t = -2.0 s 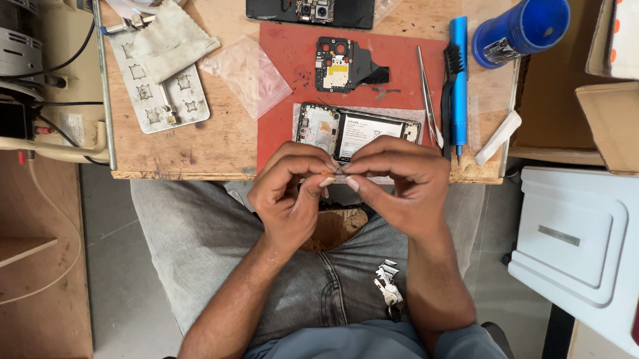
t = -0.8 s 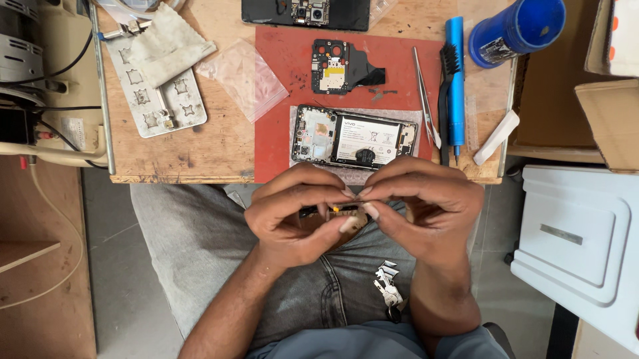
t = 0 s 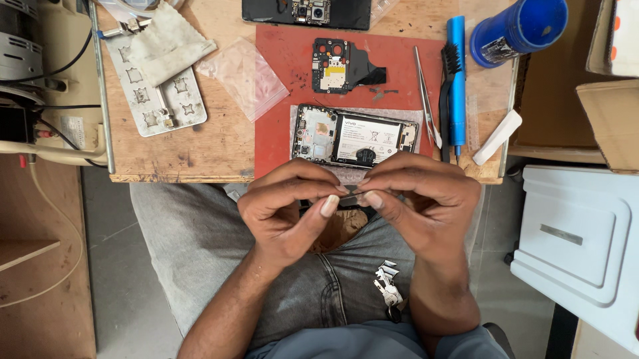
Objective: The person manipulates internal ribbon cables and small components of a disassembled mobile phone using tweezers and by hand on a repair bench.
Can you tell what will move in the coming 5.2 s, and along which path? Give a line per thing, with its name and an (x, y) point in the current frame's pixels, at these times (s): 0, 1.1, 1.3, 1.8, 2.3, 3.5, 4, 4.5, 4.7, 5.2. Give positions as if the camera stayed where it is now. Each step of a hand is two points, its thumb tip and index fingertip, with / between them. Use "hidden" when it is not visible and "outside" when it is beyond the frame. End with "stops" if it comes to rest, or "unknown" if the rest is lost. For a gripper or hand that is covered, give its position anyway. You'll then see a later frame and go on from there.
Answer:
small black and orange flex cable: (348, 195) (352, 194) (352, 195) (354, 184) (337, 174) (339, 167) (341, 168) (343, 191) (343, 196) (337, 183)
left hand: (332, 196)/(337, 189) (342, 195)/(348, 196) (338, 193)/(343, 195) (335, 184)/(338, 177) (321, 171)/(321, 154) (331, 184)/(334, 156) (326, 174)/(329, 163) (329, 193)/(327, 174) (327, 199)/(325, 174) (325, 176)/(331, 177)
right hand: (368, 192)/(370, 180) (362, 185)/(362, 173) (369, 184)/(370, 174) (384, 170)/(383, 162) (355, 173)/(354, 164) (354, 161)/(356, 152) (351, 171)/(355, 158) (354, 193)/(367, 182) (354, 195)/(370, 187) (344, 188)/(357, 175)

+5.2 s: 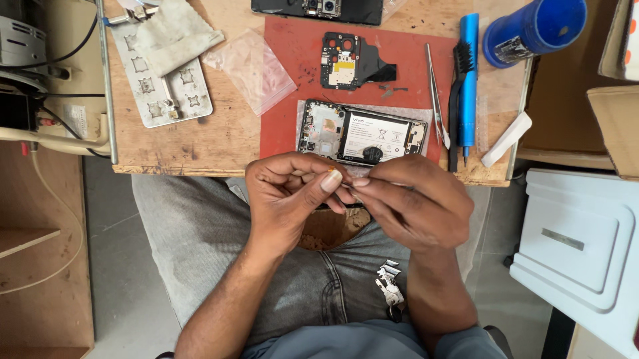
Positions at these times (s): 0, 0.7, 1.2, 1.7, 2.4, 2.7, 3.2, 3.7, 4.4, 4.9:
small black and orange flex cable: (343, 182) (345, 183) (345, 164) (353, 163) (349, 167) (350, 160) (348, 158) (335, 145) stops
left hand: (330, 174)/(337, 176) (342, 190)/(340, 182) (327, 167)/(330, 150) (342, 173)/(347, 160) (347, 176)/(349, 171) (337, 169)/(344, 168) (328, 162)/(334, 159) (311, 145)/(323, 141) (321, 153)/(325, 145) (318, 149)/(324, 145)
right hand: (350, 187)/(364, 175) (352, 179)/(349, 169) (367, 152)/(366, 146) (362, 148)/(360, 138) (348, 167)/(347, 157) (359, 155)/(356, 138) (365, 149)/(363, 146) (362, 142)/(358, 142) (358, 141)/(355, 139) (357, 144)/(354, 142)

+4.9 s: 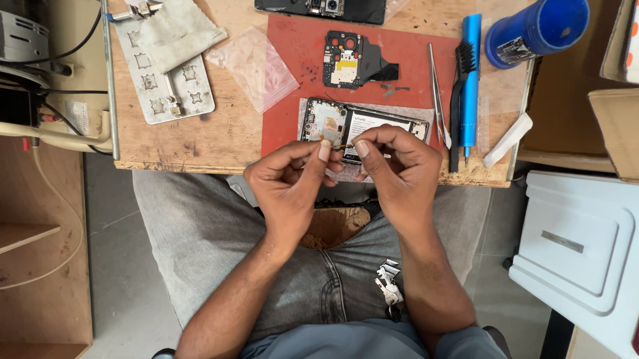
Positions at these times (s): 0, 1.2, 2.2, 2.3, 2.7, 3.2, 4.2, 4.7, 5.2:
small black and orange flex cable: (339, 147) (336, 144) (332, 146) (333, 147) (334, 149) (337, 151) (337, 155) (339, 157) (341, 161)
left hand: (322, 148)/(329, 144) (315, 146)/(333, 150) (312, 144)/(335, 150) (313, 145)/(334, 150) (318, 147)/(330, 149) (323, 151)/(335, 149) (328, 160)/(332, 159) (332, 163)/(333, 159) (336, 166)/(335, 162)
right hand: (361, 144)/(359, 142) (356, 143)/(359, 138) (349, 147)/(354, 140) (348, 147)/(353, 140) (350, 152)/(353, 141) (356, 153)/(354, 141) (362, 162)/(355, 150) (356, 162)/(354, 156) (353, 168)/(355, 159)

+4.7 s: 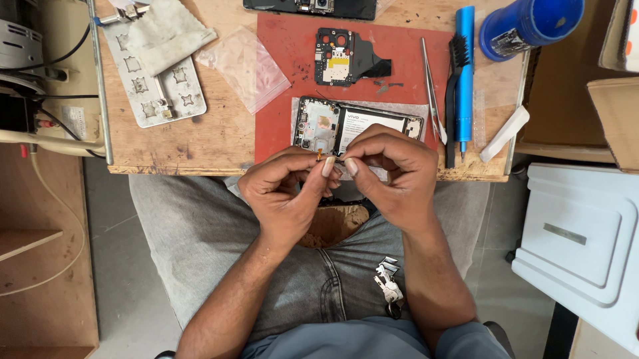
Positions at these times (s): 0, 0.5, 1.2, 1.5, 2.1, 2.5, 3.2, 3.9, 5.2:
small black and orange flex cable: (332, 157) (335, 161) (338, 163) (337, 175) (340, 208) (347, 211) (347, 208) (345, 211) (339, 203)
left hand: (325, 163)/(326, 160) (330, 167)/(329, 163) (328, 167)/(327, 159) (325, 174)/(323, 167) (336, 205)/(330, 190) (342, 211)/(339, 200) (338, 211)/(340, 196) (329, 215)/(339, 198) (332, 205)/(323, 207)
right hand: (350, 162)/(348, 155) (348, 168)/(349, 159) (351, 165)/(353, 156) (347, 180)/(356, 162) (339, 211)/(356, 202) (352, 217)/(364, 209) (353, 215)/(363, 209) (347, 207)/(361, 202) (340, 199)/(350, 196)

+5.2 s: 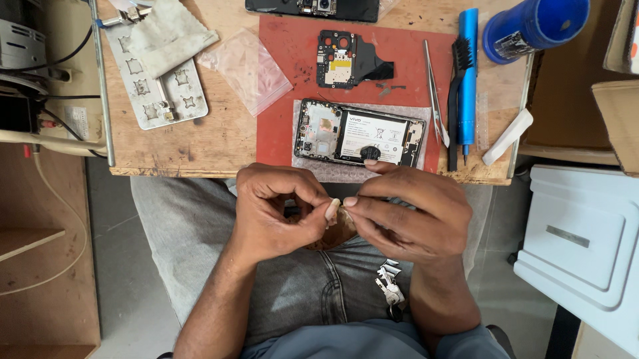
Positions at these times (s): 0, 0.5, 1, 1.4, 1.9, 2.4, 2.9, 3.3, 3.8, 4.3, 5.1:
small black and orange flex cable: (340, 205) (337, 205) (335, 205) (350, 177) (351, 164) (348, 165) (351, 169) (351, 174) (382, 149) (344, 158) (335, 158)
left hand: (333, 207)/(324, 210) (330, 200)/(321, 212) (334, 192)/(320, 209) (344, 189)/(347, 169) (331, 164)/(333, 166) (329, 165)/(332, 167) (334, 168)/(335, 164) (340, 177)/(338, 171) (338, 179)/(340, 150) (334, 173)/(326, 126) (327, 171)/(317, 147)
right hand: (341, 202)/(351, 199) (336, 207)/(349, 198) (340, 196)/(354, 198) (360, 179)/(360, 173) (371, 162)/(362, 155) (362, 170)/(359, 156) (359, 177)/(359, 158) (363, 178)/(363, 165) (393, 153)/(394, 143) (356, 162)/(357, 154) (347, 162)/(349, 157)

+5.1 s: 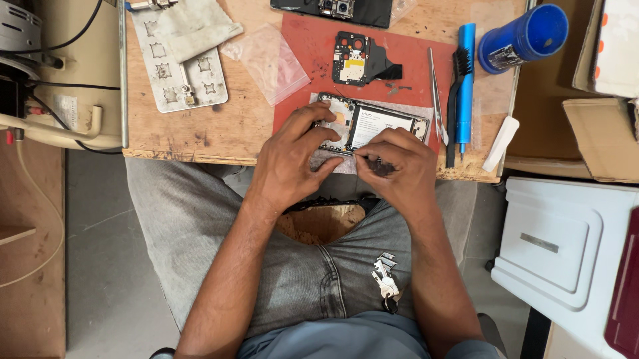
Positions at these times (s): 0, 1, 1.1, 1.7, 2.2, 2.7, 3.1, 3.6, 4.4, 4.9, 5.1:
small black and orange flex cable: (346, 153) (350, 149) (350, 149) (352, 152) (351, 152) (352, 153) (357, 152) (356, 151) (355, 151) (359, 152) (362, 152)
metal tweezers: (436, 97) (436, 97) (436, 97) (436, 97) (436, 97) (436, 97) (436, 97) (436, 97) (436, 97) (436, 97) (426, 89)
left hand: (340, 164)/(333, 139) (343, 155)/(331, 118) (343, 153)/(332, 116) (339, 156)/(333, 119) (339, 155)/(335, 112) (346, 161)/(334, 116) (348, 155)/(332, 113) (347, 156)/(332, 112) (346, 155)/(331, 111) (351, 154)/(331, 111) (354, 155)/(331, 108)
right hand: (357, 157)/(360, 151) (359, 156)/(359, 149) (358, 156)/(359, 150) (368, 154)/(369, 145) (365, 153)/(369, 150) (364, 151)/(369, 150) (369, 149)/(370, 147) (367, 152)/(369, 149) (367, 154)/(370, 151) (434, 121)/(442, 112) (434, 116)/(440, 116)

